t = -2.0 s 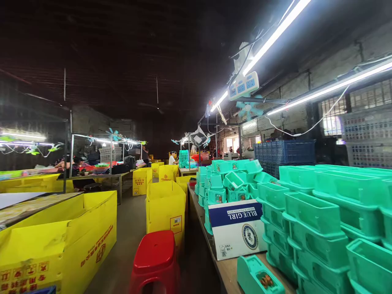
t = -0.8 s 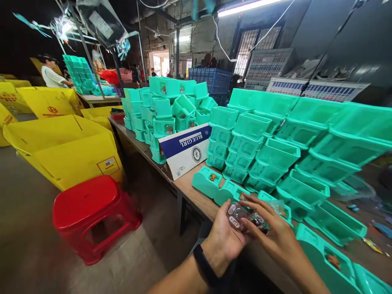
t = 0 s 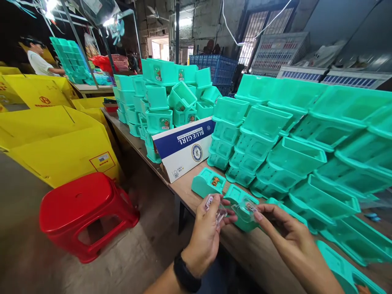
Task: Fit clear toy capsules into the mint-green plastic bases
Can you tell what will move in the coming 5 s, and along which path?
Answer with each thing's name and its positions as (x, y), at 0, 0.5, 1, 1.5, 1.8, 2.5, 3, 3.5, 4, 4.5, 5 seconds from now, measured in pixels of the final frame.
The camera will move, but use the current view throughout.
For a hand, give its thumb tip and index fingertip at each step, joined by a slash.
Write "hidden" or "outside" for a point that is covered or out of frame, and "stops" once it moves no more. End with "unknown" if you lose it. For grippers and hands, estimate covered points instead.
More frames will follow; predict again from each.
clear plastic capsule: (248, 206) (221, 207) (223, 200) (228, 184) (228, 182) (225, 179) (226, 178) (215, 182) stops
clear plastic capsule: hidden hidden hidden hidden hidden hidden hidden hidden hidden (214, 207) (250, 210)
small clear bag with white wad: (270, 211) (255, 200) (251, 187) (248, 177) (247, 177) (238, 173) (239, 171) (232, 176) (231, 176) (242, 185) (264, 194)
left hand: (225, 194)/(224, 200) (226, 202)/(216, 201) (224, 189)/(218, 191) (211, 177)/(217, 176) (207, 179)/(216, 175) (209, 179)/(216, 177) (207, 179)/(216, 177) (201, 174)/(205, 172) (198, 170)/(197, 165) (245, 225)/(222, 204) (252, 213)/(243, 213)
right hand: (253, 213)/(250, 212) (249, 224)/(224, 214) (222, 205)/(224, 186) (225, 185)/(226, 174) (224, 184)/(226, 173) (224, 184)/(223, 173) (221, 185)/(219, 170) (214, 189)/(210, 178) (212, 192)/(210, 179) (219, 200)/(216, 197) (255, 203)/(247, 205)

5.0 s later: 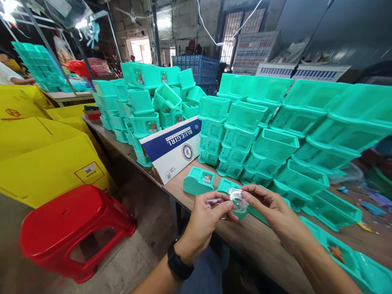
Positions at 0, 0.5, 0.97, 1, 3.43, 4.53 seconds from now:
clear plastic capsule: (238, 198) (260, 204) (252, 196) (253, 196) hidden (238, 192)
small clear bag with white wad: (249, 182) (267, 187) (282, 191) (282, 192) (248, 187) (341, 240)
left hand: (239, 200)/(233, 202) (238, 208)/(246, 200) (235, 206)/(238, 204) (235, 206)/(238, 204) (234, 198)/(233, 186) (307, 217)/(278, 197)
right hand: (241, 191)/(236, 194) (262, 202)/(256, 193) (251, 199)/(252, 189) (251, 199)/(252, 189) (235, 204)/(229, 189) (300, 253)/(283, 228)

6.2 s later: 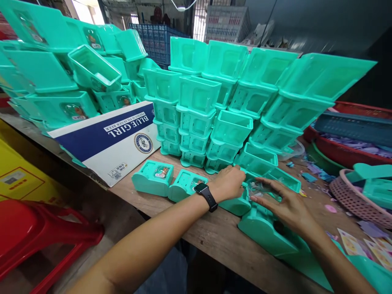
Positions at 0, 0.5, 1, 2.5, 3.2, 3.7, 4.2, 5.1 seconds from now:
clear plastic capsule: (256, 189) (254, 190) (254, 190) hidden (239, 190) stops
small clear bag with white wad: hidden hidden hidden (259, 187) (308, 212) (337, 226) (342, 237) (367, 281)
left hand: (240, 187)/(238, 185) (240, 188)/(239, 187) (238, 208)/(236, 196) (220, 197)/(236, 198) (230, 195)/(236, 196) unknown
right hand: (251, 196)/(251, 180) (249, 195)/(249, 181) (250, 196)/(245, 176) (226, 202)/(235, 181) (361, 210)/(365, 214) (319, 204)/(322, 201) (305, 187)/(306, 185) (370, 258)/(315, 228)

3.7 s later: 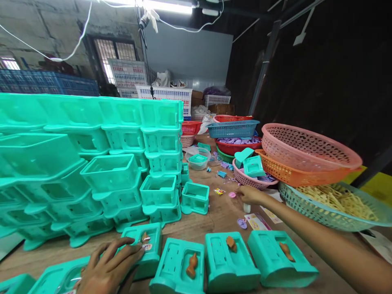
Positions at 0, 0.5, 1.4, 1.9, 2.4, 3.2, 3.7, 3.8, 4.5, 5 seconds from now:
clear plastic capsule: hidden hidden (214, 259) hidden hidden hidden hidden hidden outside (209, 264)
small clear bag with white wad: (247, 207) (244, 219) (232, 286) (242, 185) (253, 203) (250, 197) (236, 196) (230, 212) (216, 283) (229, 236)
mint-green plastic base: (179, 266) (179, 266) (179, 266) (179, 266) (179, 266) (179, 266) (183, 273) (183, 275) (164, 288) (190, 282)
right hand: (232, 194)/(234, 191) (220, 186)/(222, 182) (220, 264)/(206, 243) (231, 179)/(233, 176) (243, 196)/(244, 193) (238, 192)/(243, 192) (231, 203)/(224, 186) (225, 217)/(216, 193) outside (200, 284)/(205, 242)

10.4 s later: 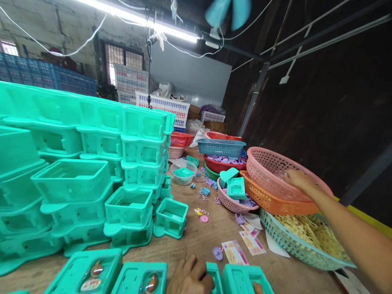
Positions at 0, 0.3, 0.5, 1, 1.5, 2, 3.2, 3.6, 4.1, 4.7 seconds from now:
clear plastic capsule: hidden (285, 177) (246, 234) (225, 288) outside outside (227, 278) (226, 279) (222, 284) (203, 293)
small clear bag with white wad: hidden hidden hidden hidden hidden hidden (245, 248) (243, 248) (247, 261) (220, 276)

